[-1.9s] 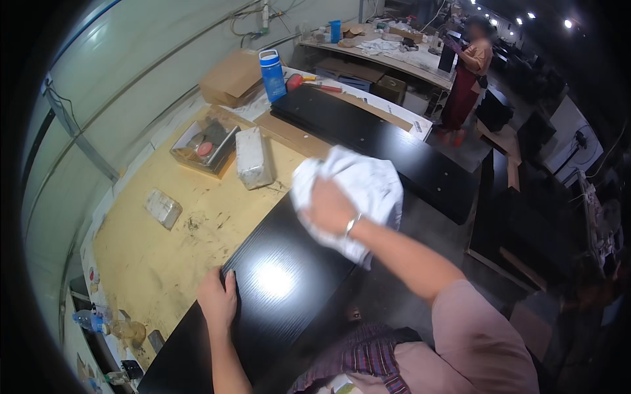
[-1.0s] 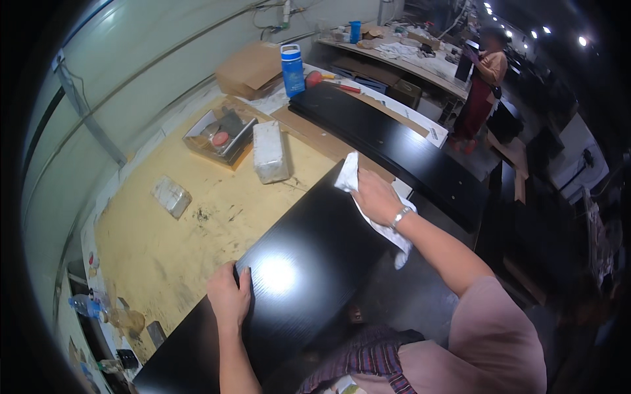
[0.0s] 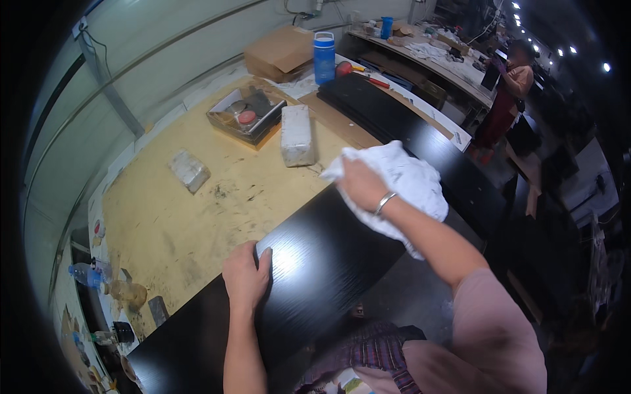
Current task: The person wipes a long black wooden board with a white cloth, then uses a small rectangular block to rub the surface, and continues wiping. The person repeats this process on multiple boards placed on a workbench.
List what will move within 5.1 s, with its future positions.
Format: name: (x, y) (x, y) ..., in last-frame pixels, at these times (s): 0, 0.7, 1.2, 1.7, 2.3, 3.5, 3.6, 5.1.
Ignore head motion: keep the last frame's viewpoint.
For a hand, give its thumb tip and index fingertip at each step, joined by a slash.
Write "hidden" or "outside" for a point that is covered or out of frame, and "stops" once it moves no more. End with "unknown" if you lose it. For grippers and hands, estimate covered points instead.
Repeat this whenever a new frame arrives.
white cloth: (394, 187) (370, 186) (373, 186) (371, 185) (398, 185) (384, 192) (391, 187) (340, 293)
long black wooden board: (284, 281) (287, 282) (289, 282) (289, 281) (288, 279) (291, 284) (290, 285) (295, 269)
left hand: (267, 251)/(254, 245) (268, 250)/(255, 244) (270, 249)/(258, 242) (269, 250)/(257, 246) (270, 249)/(257, 243) (269, 248)/(255, 243) (268, 249)/(254, 244) (248, 242)/(246, 232)
right hand: (336, 180)/(344, 164) (335, 178)/(349, 180) (342, 176)/(347, 174) (338, 176)/(343, 175) (352, 182)/(354, 173) (330, 218)/(333, 209) (344, 200)/(348, 191) (305, 324)/(304, 329)

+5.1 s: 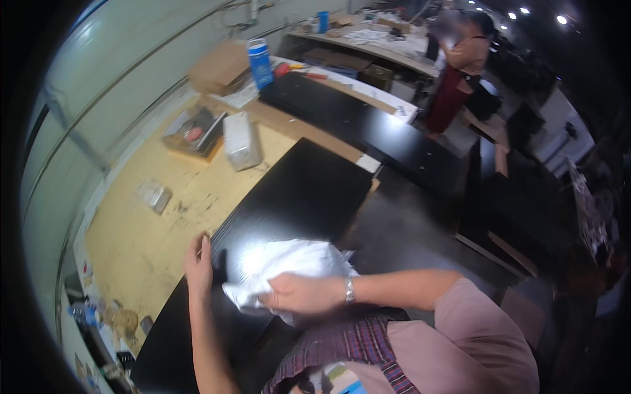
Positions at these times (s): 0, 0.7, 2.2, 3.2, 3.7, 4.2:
white cloth: (291, 268) (254, 295) (259, 254) outside (206, 342) (193, 349)
long black wooden board: (258, 258) (275, 244) (251, 281) (249, 291) (191, 334) (184, 345)
left hand: (211, 237)/(210, 231) (238, 299)/(230, 273) (281, 230)/(267, 205) outside (161, 383)/(139, 370) outside
right hand: (261, 300)/(265, 307) (326, 162)/(339, 154) (343, 155)/(350, 149) (348, 141)/(348, 132) (214, 346)/(179, 316) (193, 349)/(174, 340)

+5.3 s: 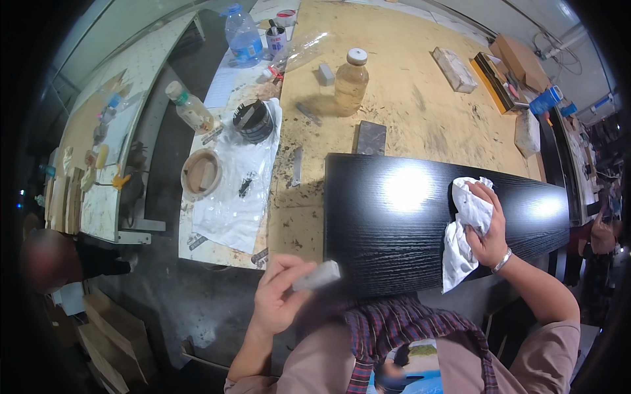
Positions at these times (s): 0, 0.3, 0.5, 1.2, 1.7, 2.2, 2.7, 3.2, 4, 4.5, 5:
white cloth: (465, 229) (462, 227) (463, 229) (461, 227) (437, 232) (432, 248) (432, 248) (432, 248) (388, 244) stops
long black wooden board: (454, 222) (452, 221) (455, 223) (448, 217) (456, 219) (468, 224) (468, 224) (468, 224) (476, 226) (468, 225) (475, 226)
small gray and black block: (317, 277) (310, 157) (326, 206) (315, 315) (339, 315) (503, 281) (493, 233) (492, 235) (401, 154) (413, 152) (516, 172)
left hand: (306, 285)/(310, 260) (304, 181)/(311, 152) (306, 217)/(319, 191) (299, 316)/(309, 296) (327, 321)/(318, 301) (423, 278)/(424, 265) (320, 291)/(310, 281) (323, 298)/(318, 290) (400, 282)/(402, 265) (389, 292)/(396, 276) (376, 292)/(386, 278)
right hand: (470, 229)/(461, 204) (470, 231)/(463, 198) (470, 235)/(465, 200) (469, 229)/(465, 196) (449, 235)/(441, 203) (485, 254)/(456, 246) (487, 215)/(467, 213) (488, 224)/(469, 216) (382, 157)/(386, 143) (389, 158)/(398, 154) (499, 170)/(502, 176)

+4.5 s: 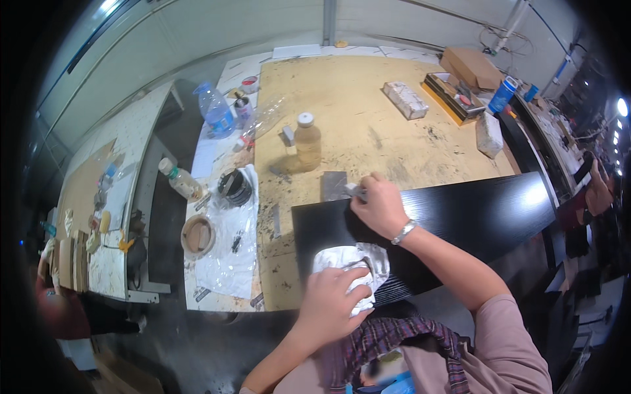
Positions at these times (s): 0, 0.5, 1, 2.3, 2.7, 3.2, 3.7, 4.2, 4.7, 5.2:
white cloth: (355, 271) (356, 270) (352, 270) (512, 187) (514, 186) (512, 188) (514, 188) (480, 192) (370, 206) (377, 204)
long black wooden board: (424, 238) (435, 238) (479, 222) (516, 206) (519, 203) (518, 204) (518, 206) (498, 212) (431, 240) (415, 242)
small gray and black block: (357, 191) (467, 180) (484, 176) (533, 177) (531, 174) (554, 229) (554, 224) (527, 240) (430, 285) (308, 318)
left hand: (367, 309)/(368, 294) (356, 312)/(361, 298) (348, 290)/(353, 277) (512, 219)/(516, 198) (513, 217)/(517, 196) (511, 215)/(515, 195) (511, 213)/(516, 194) (477, 221)/(484, 197) (388, 197)/(374, 182) (393, 197)/(376, 185)
right hand: (349, 199)/(356, 194) (458, 182)/(463, 186) (486, 179)/(487, 181) (534, 179)/(532, 175) (533, 177)/(531, 172) (553, 232)/(554, 226) (550, 226)/(554, 221) (523, 243)/(531, 235) (430, 291)/(439, 279) (329, 333)/(330, 327)

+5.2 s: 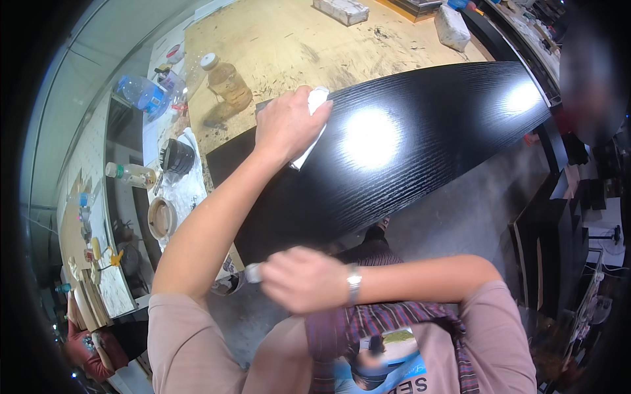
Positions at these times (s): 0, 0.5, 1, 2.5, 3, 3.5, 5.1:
white cloth: (312, 118) (308, 118) (349, 109) (443, 148) (555, 116) (517, 91) (214, 277)
long black wooden board: (375, 153) (388, 146) (373, 144) (373, 144) (373, 144) (479, 99) (445, 142)
small gray and black block: (256, 273) (444, 176) (518, 139) hidden hidden hidden hidden
left hand: (327, 104)/(307, 98) (323, 105)/(307, 95) (350, 122)/(352, 93) (205, 193)/(197, 169) (487, 130)/(484, 96) (525, 107)/(525, 88) (215, 308)/(201, 299)
right hand: (285, 286)/(283, 279) (448, 186)/(454, 176) (511, 141)/(516, 134) (450, 182)/(437, 167) (553, 116)/(553, 102) (530, 99)/(526, 109) (518, 146)/(509, 132)

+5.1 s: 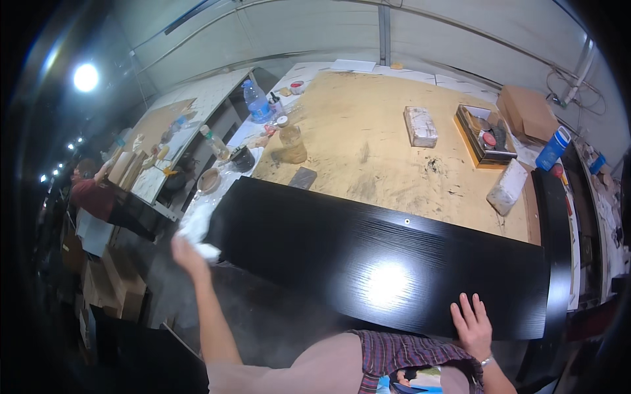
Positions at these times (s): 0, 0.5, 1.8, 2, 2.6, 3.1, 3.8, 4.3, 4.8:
white cloth: (199, 229) (347, 314) (541, 267) (535, 259) (518, 309) (518, 327) (522, 276) (528, 278) (532, 251)
long black wooden board: (385, 276) (402, 241) (552, 283) (548, 275) (549, 283) (548, 282) (543, 263) (545, 262) (549, 252)
left hand: (185, 239)/(185, 230) (349, 287)/(359, 290) (549, 253)/(546, 260) (543, 244)/(538, 247) (529, 299)/(522, 302) (528, 315)/(520, 317) (530, 261)/(522, 254) (535, 262)/(526, 259) (534, 237)/(534, 232)
right hand: (461, 326)/(456, 307) (527, 265)/(536, 261) (564, 305)/(559, 313) (562, 298)/(558, 306) (563, 297)/(561, 303) (556, 300)/(554, 305) (557, 255)/(557, 259) (557, 258)/(558, 260) (548, 239)/(557, 229)

